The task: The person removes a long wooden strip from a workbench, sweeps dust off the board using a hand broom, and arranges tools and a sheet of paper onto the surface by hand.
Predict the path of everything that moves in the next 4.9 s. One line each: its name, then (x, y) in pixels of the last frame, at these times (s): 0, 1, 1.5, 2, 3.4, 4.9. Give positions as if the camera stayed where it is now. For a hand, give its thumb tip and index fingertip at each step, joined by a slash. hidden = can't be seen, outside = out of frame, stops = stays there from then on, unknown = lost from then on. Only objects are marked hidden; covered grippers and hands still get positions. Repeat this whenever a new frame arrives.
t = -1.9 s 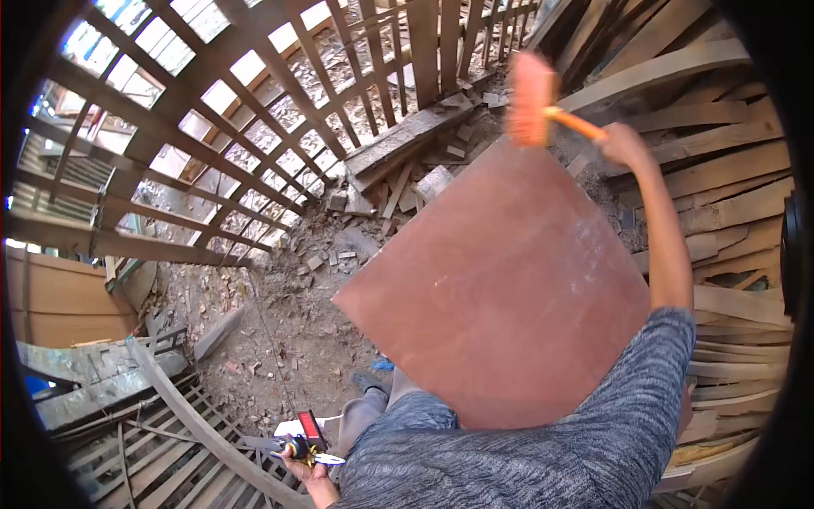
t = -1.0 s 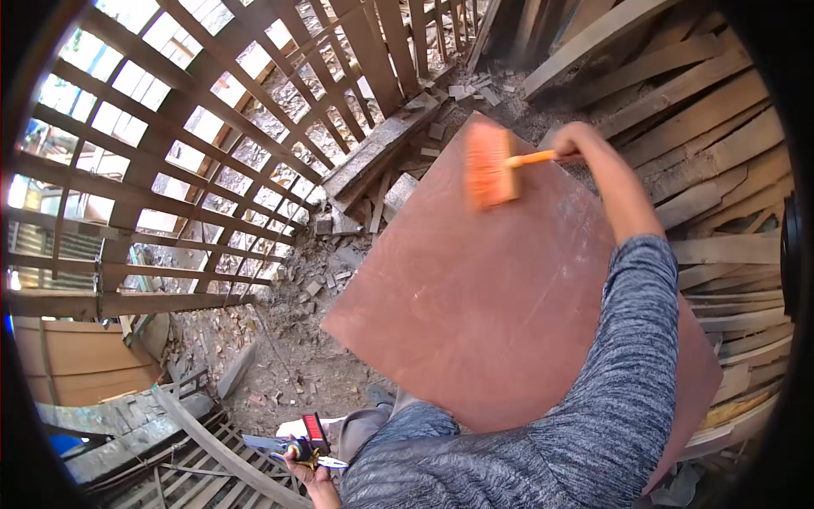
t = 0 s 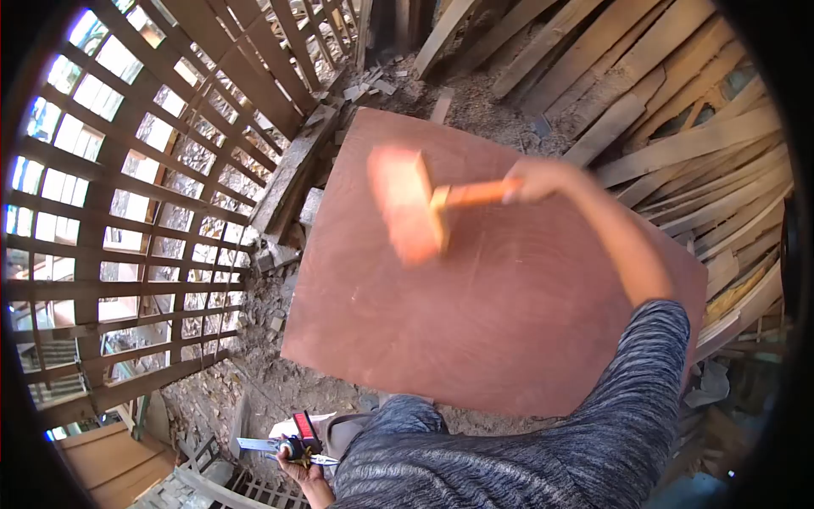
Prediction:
orange hand broom: (432, 200) (477, 160) (533, 144) (288, 300) (544, 456) (672, 232)
white sheet of paper: (290, 429) (288, 448) (286, 444) (285, 441) (298, 486) (500, 471)
try square with red handle: (296, 436) (293, 457) (294, 464) (288, 452) (307, 489) (503, 473)
black and yellow tape measure: (291, 448) (293, 469) (293, 476) (288, 463) (299, 494) (502, 483)
pliers with yellow and black handles: (317, 459) (318, 476) (316, 481) (311, 471) (320, 503) (517, 486)
left hand: (281, 450)/(281, 435) (282, 472)/(284, 463) (284, 479)/(283, 466) (277, 466)/(277, 451) (295, 494)/(298, 484) (499, 486)/(493, 475)
right hand: (515, 202)/(519, 198) (444, 117)/(455, 116) (560, 156)/(568, 149) (338, 323)/(343, 322) (545, 487)/(546, 484) (689, 264)/(687, 261)

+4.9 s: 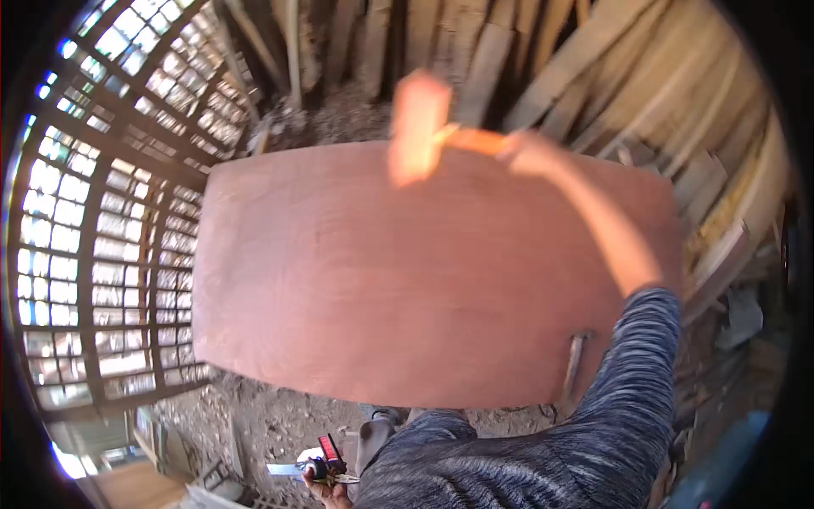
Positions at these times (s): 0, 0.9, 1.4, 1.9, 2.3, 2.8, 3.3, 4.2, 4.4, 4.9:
orange hand broom: (439, 134) (539, 241) (606, 249) (715, 346) (628, 316) (697, 280) (713, 253) (708, 211) (662, 237) (717, 293)
white sheet of paper: (312, 456) (330, 424) (402, 455) (439, 502) (445, 463) (498, 428) (518, 417) (514, 441) (539, 423) (523, 425)
try square with red handle: (318, 459) (339, 434) (398, 475) outside (459, 460) (511, 429) (522, 441) (520, 448) (549, 424) (521, 445)
black and yellow tape measure: (315, 470) (338, 445) (402, 493) outside (471, 482) (527, 445) (542, 455) (535, 462) (571, 438) (538, 463)
pliers with yellow and black handles: (341, 480) (365, 461) (425, 498) outside (487, 483) (542, 452) (558, 458) (550, 463) (579, 446) (550, 469)
left hand: (305, 469)/(307, 458) (328, 445)/(333, 431) (391, 497)/(393, 483) outside (467, 488)/(464, 468) (523, 452)/(520, 433) (536, 462)/(533, 443) (530, 468)/(525, 452) (568, 444)/(569, 424) (535, 470)/(534, 451)
right hand: (514, 162)/(511, 160) (597, 266)/(599, 265) (650, 313)/(648, 310) (712, 350)/(714, 348) (662, 347)/(662, 349) (725, 325)/(722, 321) (732, 260)/(734, 261) (723, 250)/(721, 247) (693, 268)/(693, 273) (721, 341)/(718, 341)

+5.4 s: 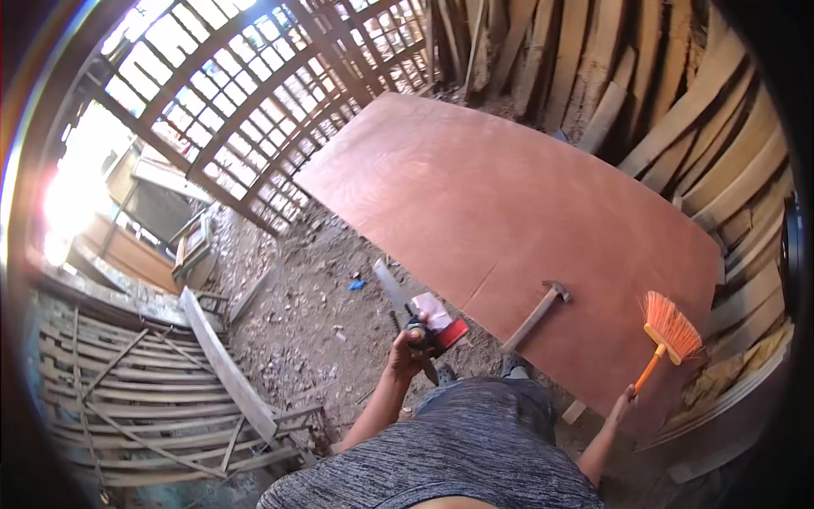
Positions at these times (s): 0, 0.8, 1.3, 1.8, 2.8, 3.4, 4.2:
white sheet of paper: (430, 310) (555, 305) (617, 243) stops
try square with red handle: (413, 318) (527, 279) (487, 279) (542, 249) (568, 189) stops
black and yellow tape measure: (417, 336) (539, 301) (522, 287) (566, 252) (574, 194) (536, 190) (549, 184)
pliers with yellow and black handles: (426, 364) (538, 329) (532, 313) (563, 269) (568, 205) (523, 199) (539, 172)
claw hammer with wooden handle: (535, 316) (535, 316) (535, 316) (535, 316) (535, 316) (535, 316) (555, 317)
left hand: (413, 334)/(427, 317) (516, 304)/(532, 293) (488, 302)/(495, 292) (546, 262)/(552, 259) (574, 199)/(562, 199) (525, 178)/(511, 186) (478, 299)/(465, 290)
right hand: (633, 383)/(629, 389) (579, 308)/(579, 302) (634, 247)/(638, 246) (594, 302)/(600, 298) (613, 330)/(615, 328) (611, 334)/(614, 329) (572, 290)/(591, 276)

